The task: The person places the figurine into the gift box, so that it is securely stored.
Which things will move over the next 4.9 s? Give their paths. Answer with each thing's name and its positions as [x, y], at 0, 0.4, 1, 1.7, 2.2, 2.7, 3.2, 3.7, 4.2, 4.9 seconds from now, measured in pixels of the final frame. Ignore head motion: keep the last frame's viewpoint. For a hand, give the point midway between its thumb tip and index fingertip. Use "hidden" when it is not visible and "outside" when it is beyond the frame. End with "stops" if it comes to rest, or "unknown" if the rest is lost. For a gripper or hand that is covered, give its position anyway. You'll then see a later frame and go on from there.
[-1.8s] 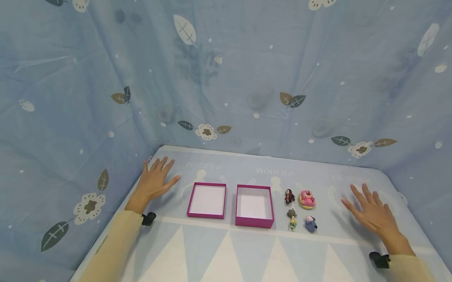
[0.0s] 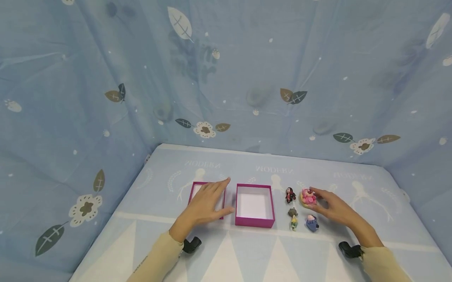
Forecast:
pink bear figurine on round base: [308, 197] [308, 197] [308, 197] [309, 197] [308, 198] [308, 198] [309, 197] [308, 195] [301, 192] [281, 193]
left hand: [230, 194] [235, 201] [239, 206] stops
right hand: [309, 198] [307, 198] [307, 197] [305, 197] [305, 198] [304, 199] [305, 199] [306, 196] [299, 193] [278, 194]

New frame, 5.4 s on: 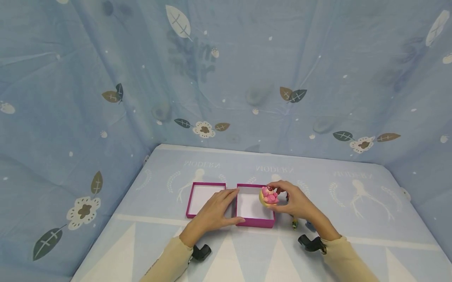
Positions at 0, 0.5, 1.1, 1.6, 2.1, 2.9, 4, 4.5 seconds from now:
right hand: [266, 198] [262, 199] [260, 198] [258, 199] [258, 200] stops

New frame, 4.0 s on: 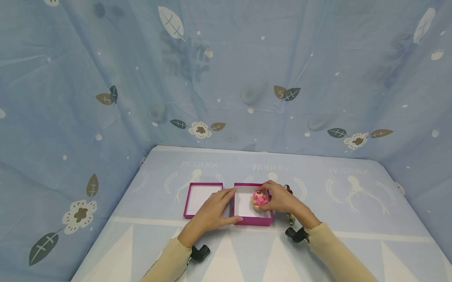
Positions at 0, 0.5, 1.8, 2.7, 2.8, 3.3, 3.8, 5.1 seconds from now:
right hand: [255, 201] [255, 201] [255, 201] [256, 199] [257, 198] [280, 194] [310, 209] [307, 221]

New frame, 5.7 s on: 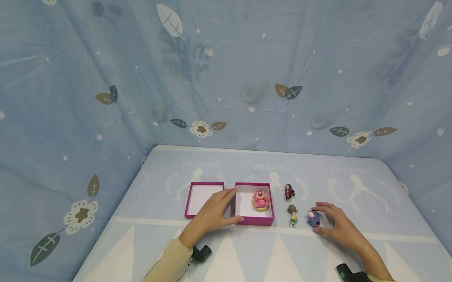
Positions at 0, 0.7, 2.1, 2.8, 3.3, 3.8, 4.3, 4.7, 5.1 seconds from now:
blue figurine with pale pink muzzle: [314, 219] [313, 218] [290, 205] [279, 200] [273, 198] [268, 197] [261, 199] [260, 200] [259, 203]
right hand: [310, 220] [311, 219] [288, 206] [277, 201] [270, 200] [266, 197] [259, 199] [258, 201] [256, 204]

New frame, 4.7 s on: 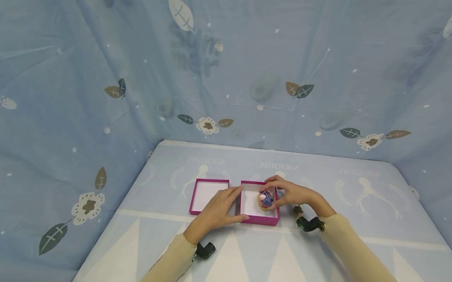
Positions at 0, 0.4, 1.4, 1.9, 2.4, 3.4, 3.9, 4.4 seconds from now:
blue figurine with pale pink muzzle: [266, 200] [265, 202] [265, 206] [265, 207] [265, 209] [267, 214] stops
right hand: [264, 201] [262, 204] [263, 208] [263, 208] [263, 209] [263, 209] [272, 198] [291, 193]

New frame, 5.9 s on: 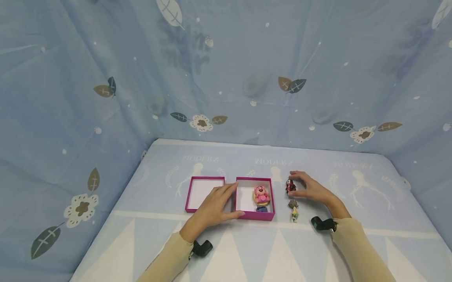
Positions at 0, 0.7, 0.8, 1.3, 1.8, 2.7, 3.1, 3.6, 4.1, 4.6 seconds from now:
black and red figurine: [290, 187] [290, 188] [289, 188] [289, 188] [290, 185] [281, 179] [270, 181] [258, 185] [250, 189] [246, 191]
right hand: [288, 185] [286, 189] [286, 189] [285, 189] [288, 186] [277, 181] [266, 183] [255, 187] [247, 192] [243, 193]

